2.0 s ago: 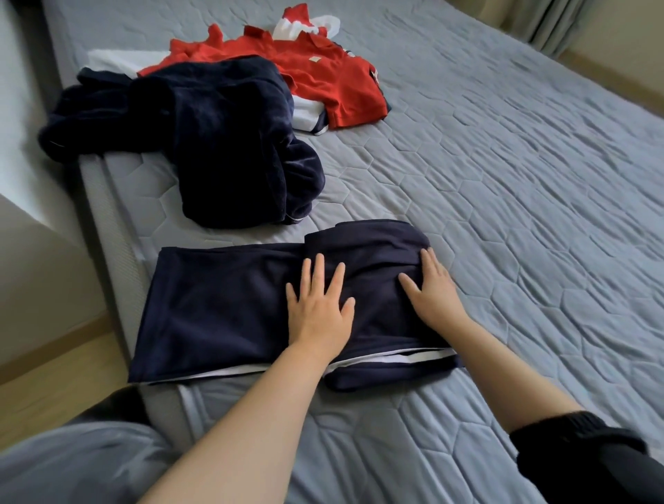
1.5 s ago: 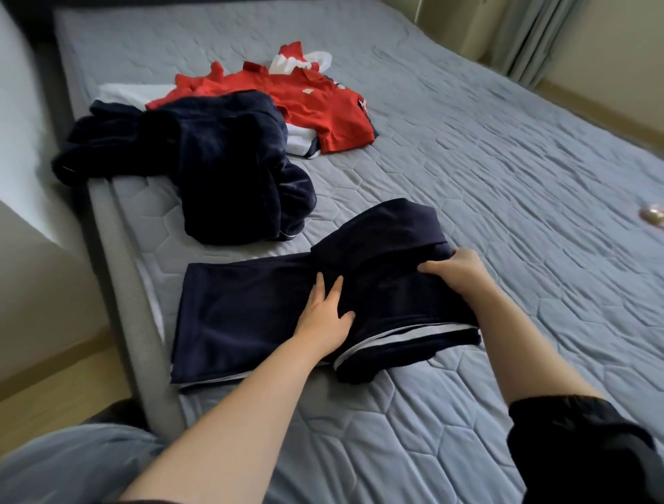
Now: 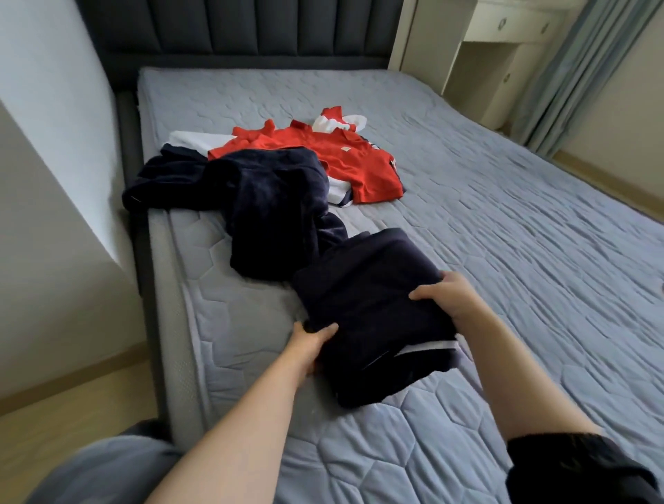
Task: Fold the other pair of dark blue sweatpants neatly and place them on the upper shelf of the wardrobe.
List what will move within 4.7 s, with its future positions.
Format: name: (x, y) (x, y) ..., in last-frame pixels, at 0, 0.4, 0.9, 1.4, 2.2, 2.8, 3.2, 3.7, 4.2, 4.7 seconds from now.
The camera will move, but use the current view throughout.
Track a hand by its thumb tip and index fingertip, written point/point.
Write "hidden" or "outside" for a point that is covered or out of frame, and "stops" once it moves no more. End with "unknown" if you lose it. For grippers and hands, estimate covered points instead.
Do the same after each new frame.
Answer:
dark blue sweatpants with white stripe: (373, 312) (393, 246) (372, 340) (368, 345) (389, 337) (355, 338) (350, 361) (348, 363) (355, 362) (366, 354)
left hand: (338, 324)/(315, 319) (292, 292)/(316, 301) (333, 373)/(329, 373) (333, 308)/(315, 305) (335, 321)/(329, 318) (323, 310)/(292, 313) (324, 352)/(315, 363) (317, 359)/(315, 342) (315, 330)/(309, 339) (325, 333)/(320, 337)
right hand: (408, 297)/(411, 286) (393, 307)/(382, 290) (374, 402)/(367, 382) (402, 322)/(417, 328) (422, 308)/(426, 309) (320, 399)/(332, 365) (352, 382)/(361, 386) (311, 272)/(322, 278) (357, 285)/(375, 295) (349, 294)/(356, 288)

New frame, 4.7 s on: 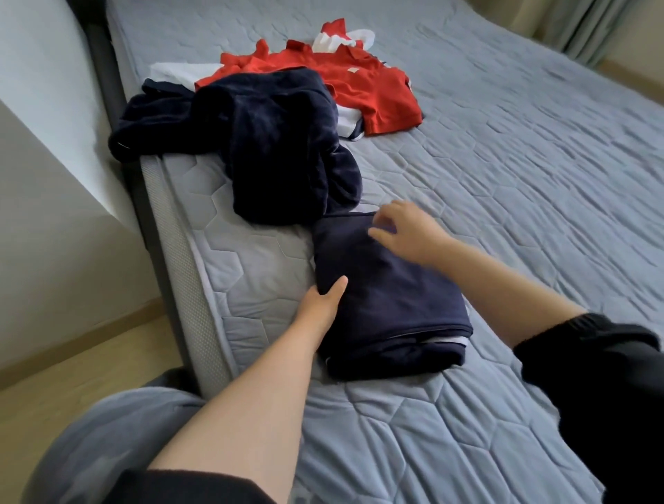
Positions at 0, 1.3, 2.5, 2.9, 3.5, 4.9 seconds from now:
dark blue sweatpants with white stripe: (389, 296) (388, 280) hidden hidden hidden hidden
left hand: (345, 277)/(339, 282) (374, 286)/(372, 276) unknown
right hand: (368, 233)/(375, 227) (405, 257)/(397, 222) unknown

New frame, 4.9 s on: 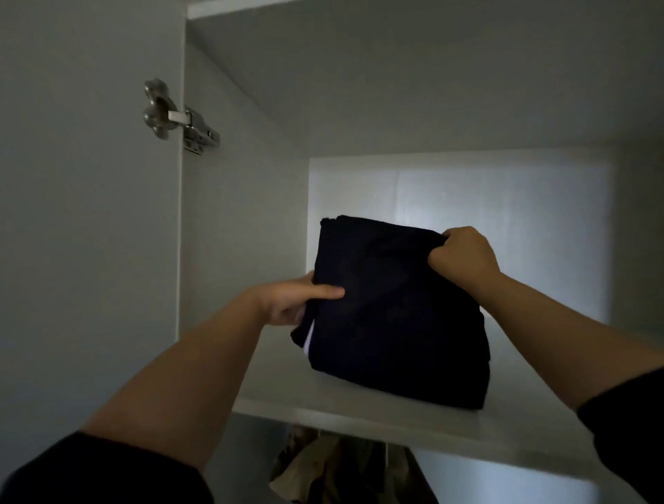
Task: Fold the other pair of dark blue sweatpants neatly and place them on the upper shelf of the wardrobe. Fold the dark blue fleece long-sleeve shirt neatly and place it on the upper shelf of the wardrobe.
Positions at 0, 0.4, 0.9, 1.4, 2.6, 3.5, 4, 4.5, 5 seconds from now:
dark blue sweatpants with white stripe: (396, 312) (358, 282) (341, 287) (346, 299) (345, 296) (307, 396) (307, 396) hidden hidden
left hand: (347, 293)/(346, 278) (321, 277)/(322, 278) (313, 272)/(310, 274) (321, 269)/(319, 262) (330, 292)/(328, 277) (468, 360)/(454, 288) unknown
right hand: (445, 260)/(443, 259) (396, 251)/(396, 253) (362, 258)/(369, 250) (375, 292)/(380, 296) (361, 291)/(365, 284) (560, 368)/(569, 318) unknown

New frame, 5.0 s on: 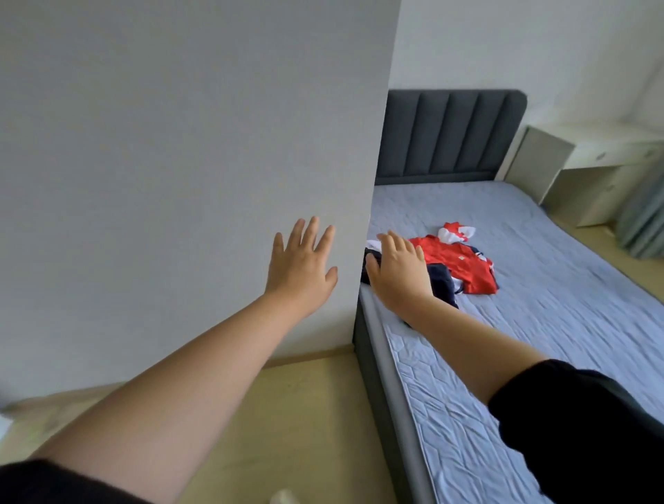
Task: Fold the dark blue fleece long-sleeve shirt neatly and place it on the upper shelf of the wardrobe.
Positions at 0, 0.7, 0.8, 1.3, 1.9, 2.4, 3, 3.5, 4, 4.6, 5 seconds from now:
dark blue fleece long-sleeve shirt: (438, 283) (438, 283) (438, 283) (438, 283) (416, 272) (414, 249) (397, 277) (456, 295) (589, 389) (652, 359) outside
left hand: (335, 261)/(327, 220) (396, 247)/(400, 227) (403, 252)/(407, 235) (412, 273)/(407, 267) (409, 286)/(400, 279) (421, 264)/(422, 252) (399, 223)/(403, 220) (467, 191)/(477, 198) (493, 274)/(514, 275) (576, 235)/(611, 236) outside
right hand: (370, 254)/(380, 234) (420, 258)/(431, 248) (426, 263)/(436, 254) (436, 291)/(448, 290) (432, 288)/(425, 281) (432, 250)/(424, 247) (423, 202)/(420, 205) (481, 289)/(471, 264) (639, 276)/(625, 288) outside outside

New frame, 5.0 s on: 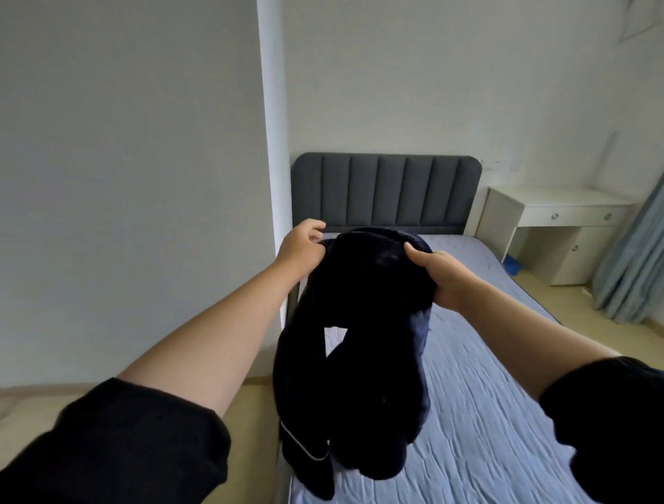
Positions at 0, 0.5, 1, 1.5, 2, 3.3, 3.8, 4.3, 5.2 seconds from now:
dark blue fleece long-sleeve shirt: (363, 348) (421, 415) (335, 424) (335, 397) (353, 394) (401, 438) outside (437, 474) (392, 448)
left hand: (318, 247)/(328, 228) (382, 290)/(389, 275) (373, 255)/(372, 269) (253, 274)/(256, 281) (228, 300)/(236, 302) (310, 399)/(312, 365) (338, 427)/(289, 372) (358, 375)/(350, 364) (390, 438)/(370, 420)
right hand: (397, 246)/(397, 260) (388, 249)/(383, 265) (366, 297)/(365, 289) (435, 300)/(425, 302) (451, 288)/(447, 289) (500, 380)/(495, 375) (569, 399)/(574, 400) (486, 365)/(490, 364) (423, 446)/(434, 433)

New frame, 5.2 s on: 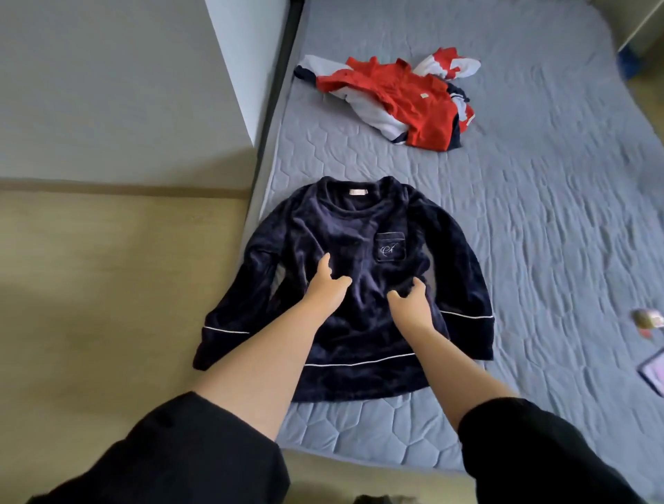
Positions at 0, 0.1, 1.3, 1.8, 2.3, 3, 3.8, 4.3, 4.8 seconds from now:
dark blue fleece long-sleeve shirt: (358, 283) (358, 283) (346, 305) (349, 323) (342, 312) (344, 316) (349, 320) (346, 321) (336, 332)
left hand: (346, 278)/(326, 252) (347, 294)/(332, 269) (365, 366)/(372, 365) (391, 373)/(379, 384) (432, 392)/(425, 346) (428, 385)/(422, 351) (344, 370)/(346, 347) (273, 355)/(255, 333) (255, 378)/(239, 365)
right hand: (393, 292)/(417, 277) (384, 308)/(404, 291) (407, 380)/(405, 356) (413, 380)/(407, 374) (473, 347)/(474, 351) (458, 368)/(446, 382) (385, 370)/(392, 346) (328, 370)/(338, 346) (291, 397)/(304, 357)

